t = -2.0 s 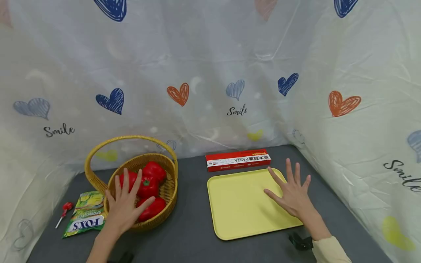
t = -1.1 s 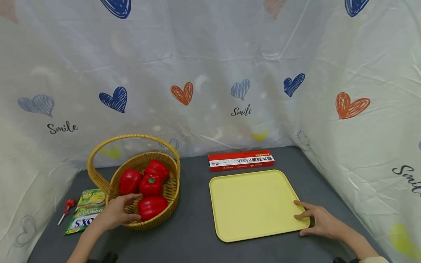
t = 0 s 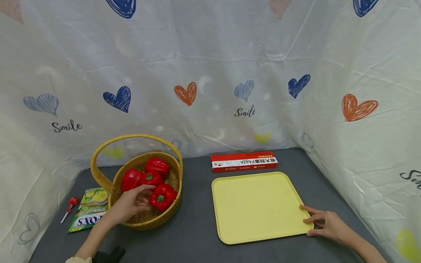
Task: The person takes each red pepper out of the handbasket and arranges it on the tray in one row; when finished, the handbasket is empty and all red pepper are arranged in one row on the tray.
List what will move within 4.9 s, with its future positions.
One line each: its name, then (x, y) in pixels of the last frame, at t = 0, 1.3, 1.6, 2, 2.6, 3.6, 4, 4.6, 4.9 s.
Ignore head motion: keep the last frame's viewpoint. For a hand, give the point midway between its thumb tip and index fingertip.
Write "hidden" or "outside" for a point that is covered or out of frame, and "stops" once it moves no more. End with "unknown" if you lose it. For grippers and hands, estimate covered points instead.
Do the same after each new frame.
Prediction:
red bell pepper: (162, 197) (162, 200) (160, 202) (155, 204) (153, 192) (239, 183) (253, 177) (273, 174) (278, 173)
left hand: (152, 199) (167, 200) (165, 201) (159, 201) (148, 186) (236, 179) (250, 173) (271, 169) (277, 167)

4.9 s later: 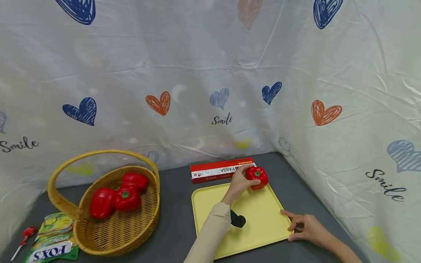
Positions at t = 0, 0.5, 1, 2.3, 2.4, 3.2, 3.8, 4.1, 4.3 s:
red bell pepper: (127, 199) (127, 199) (127, 199) (127, 199) (127, 199) (131, 198) (128, 200) (131, 200) (139, 201)
left hand: (256, 173) (260, 172) (257, 169) (129, 194) (119, 193) (126, 195) (120, 194) (122, 194) (131, 196)

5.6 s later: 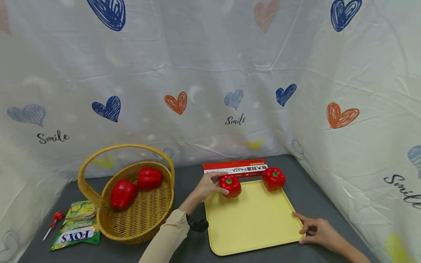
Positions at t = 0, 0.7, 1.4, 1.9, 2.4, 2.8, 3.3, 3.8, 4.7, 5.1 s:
red bell pepper: (230, 186) (253, 181) stops
red bell pepper: (123, 194) (123, 194) (123, 194) (123, 194) (123, 194) (123, 194) (124, 196) (125, 195) (132, 190) (139, 193)
left hand: (228, 182) (251, 178) (254, 177) (238, 177) (163, 181) (131, 182) (127, 181) (124, 185) (126, 186) (133, 188)

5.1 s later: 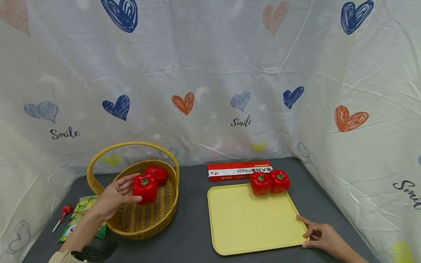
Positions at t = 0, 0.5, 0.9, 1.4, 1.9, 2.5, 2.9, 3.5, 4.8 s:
red bell pepper: (145, 189) (183, 193) (217, 193) (225, 188) (237, 185) (242, 184) stops
left hand: (139, 185) (176, 189) (212, 189) (221, 185) (234, 183) (238, 181) (233, 180) (162, 179) (151, 174)

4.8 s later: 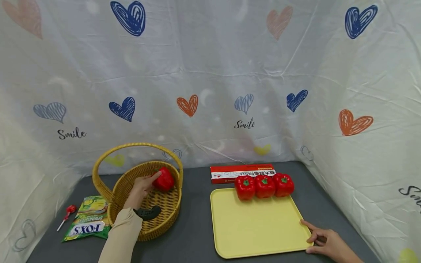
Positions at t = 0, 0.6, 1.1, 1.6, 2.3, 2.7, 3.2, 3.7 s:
red bell pepper: (164, 180) (161, 178) (161, 182) (157, 189) (210, 193) (215, 189) (220, 192) hidden
left hand: (155, 175) (155, 173) (155, 178) (150, 185) (203, 187) (211, 185) (216, 188) unknown

